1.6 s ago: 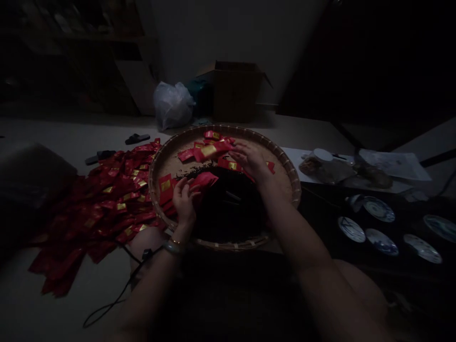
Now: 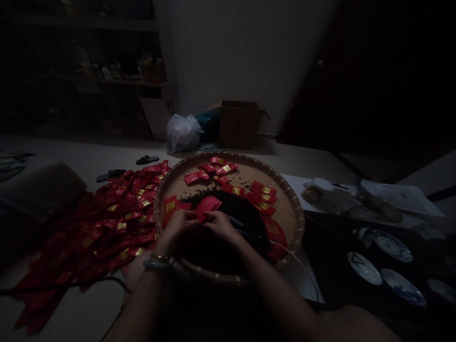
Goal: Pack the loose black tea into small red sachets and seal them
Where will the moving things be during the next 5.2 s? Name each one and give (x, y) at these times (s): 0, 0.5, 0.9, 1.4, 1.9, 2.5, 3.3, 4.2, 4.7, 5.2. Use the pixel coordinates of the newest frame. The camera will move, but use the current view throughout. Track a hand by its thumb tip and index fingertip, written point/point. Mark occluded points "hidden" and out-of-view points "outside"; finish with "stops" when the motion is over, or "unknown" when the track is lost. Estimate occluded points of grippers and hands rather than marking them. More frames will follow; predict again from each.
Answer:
red sachet with gold label: (200, 218) (201, 217) (218, 215) (222, 228) (221, 222) (226, 225) (217, 229) (219, 221) (209, 215) (207, 220)
left hand: (198, 223)/(197, 224) (195, 218)/(199, 220) (219, 223)/(214, 205) (221, 221)/(224, 217) (220, 217)/(224, 220) (224, 221)/(223, 225) (210, 204)/(219, 211) (223, 229)/(219, 207) (212, 221)/(205, 207) unknown
right hand: (205, 225)/(201, 213) (208, 215)/(203, 208) (226, 216)/(227, 203) (225, 210)/(218, 197) (227, 213)/(225, 215) (225, 232)/(235, 238) (227, 212)/(221, 222) (222, 209)/(221, 218) (235, 229)/(233, 206) (235, 228)/(232, 209)

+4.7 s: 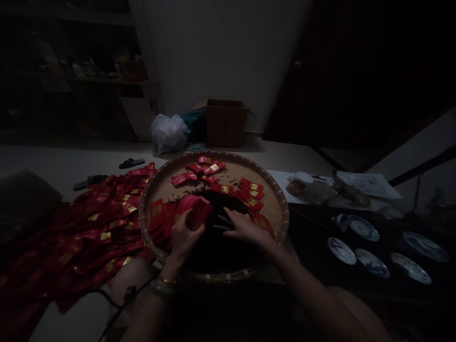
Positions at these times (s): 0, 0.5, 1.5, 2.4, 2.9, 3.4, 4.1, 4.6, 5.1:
red sachet with gold label: (197, 217) (196, 222) (193, 234) (200, 222) (204, 221) (208, 220) (210, 221) stops
right hand: (224, 229)/(222, 206) (225, 227)/(221, 209) (216, 246)/(204, 228) (220, 226)/(217, 217) (225, 198)/(226, 191) (217, 209)/(213, 200) (220, 220)/(213, 218) (220, 228)/(214, 220) (215, 217)/(214, 219)

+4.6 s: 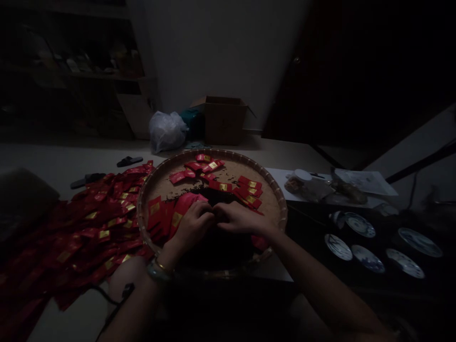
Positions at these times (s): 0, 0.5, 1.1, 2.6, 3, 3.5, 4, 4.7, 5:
red sachet with gold label: (211, 219) (209, 221) (205, 225) (206, 231) stops
left hand: (211, 216)/(214, 218) (216, 234)/(211, 209) (215, 234)/(214, 223) (204, 231)/(201, 232) (203, 228)/(203, 229) (202, 227)/(202, 226) (203, 226)/(202, 226) (206, 225)/(201, 223) (206, 226)/(204, 221)
right hand: (219, 225)/(212, 217) (214, 214)/(212, 216) (212, 224)/(208, 225) (212, 230)/(211, 231) (210, 230)/(207, 227) (209, 227)/(205, 223) (205, 229)/(207, 228) (210, 224)/(211, 223) (212, 223)/(209, 227)

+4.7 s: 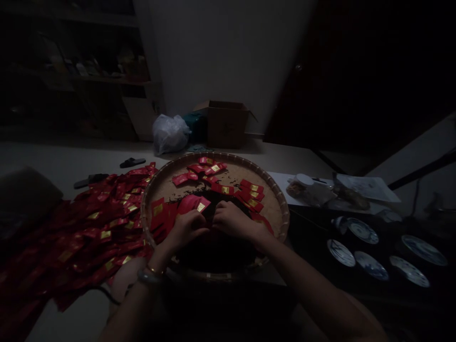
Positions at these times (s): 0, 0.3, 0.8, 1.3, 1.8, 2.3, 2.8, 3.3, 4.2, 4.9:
red sachet with gold label: (210, 235) (210, 233) (212, 233) (209, 230) (211, 220) (214, 216) (214, 216) (210, 219) (210, 226) (209, 236)
left hand: (208, 227)/(204, 225) (209, 227)/(207, 223) (210, 222)/(210, 220) (214, 221)/(213, 214) (217, 242)/(216, 230) (217, 240)/(217, 226) (216, 235)/(217, 219) (215, 233)/(217, 220) (214, 230)/(215, 225) (210, 214)/(212, 212)
right hand: (213, 226)/(214, 225) (214, 225)/(212, 229) (215, 222)/(214, 217) (214, 211)/(215, 213) (218, 203)/(219, 204) (222, 205)/(226, 209) (221, 205)/(221, 208) unknown

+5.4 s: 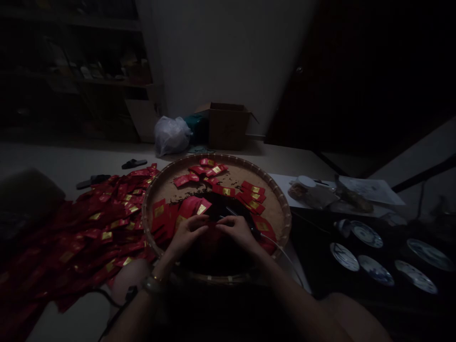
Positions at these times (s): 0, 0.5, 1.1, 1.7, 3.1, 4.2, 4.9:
red sachet with gold label: (212, 238) (210, 240) (211, 238) (210, 233) (207, 228) (209, 231) (208, 233)
black corded handheld heat sealer: (244, 221) (244, 221) hidden hidden (225, 218) (227, 213) (220, 224)
left hand: (211, 227)/(210, 215) (207, 229)/(208, 220) (220, 235)/(219, 228) (221, 240)/(218, 234) (221, 232)/(218, 225) (221, 238)/(219, 230) (221, 238)/(220, 229)
right hand: (215, 226)/(215, 224) (214, 229)/(212, 227) (213, 224)/(213, 224) (212, 225)/(212, 225) (222, 219)/(219, 210) (222, 217)/(219, 210) (219, 228)/(216, 223)

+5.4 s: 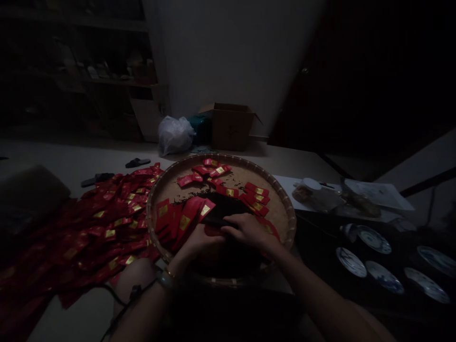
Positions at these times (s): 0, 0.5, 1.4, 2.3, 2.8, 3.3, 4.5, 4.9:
red sachet with gold label: (214, 236) (215, 237) (220, 241) (220, 215) (211, 186) stops
red sachet with gold label: hidden hidden hidden (203, 209) (202, 210) (216, 210) (211, 235) (212, 239)
black corded handheld heat sealer: (227, 225) (227, 225) hidden (254, 234) stops
left hand: (226, 240)/(225, 230) (227, 243)/(226, 228) (218, 221)/(218, 227) (198, 209)/(204, 209) (194, 214)/(193, 207) (208, 212)/(204, 205) (216, 226)/(215, 218) (215, 226)/(215, 216)
right hand: (223, 228)/(219, 223) (224, 227)/(221, 222) (223, 223)/(224, 218) (228, 194)/(230, 198) (209, 205)/(209, 200) (233, 215)/(238, 210) (221, 218)/(215, 212) (217, 219)/(216, 215)

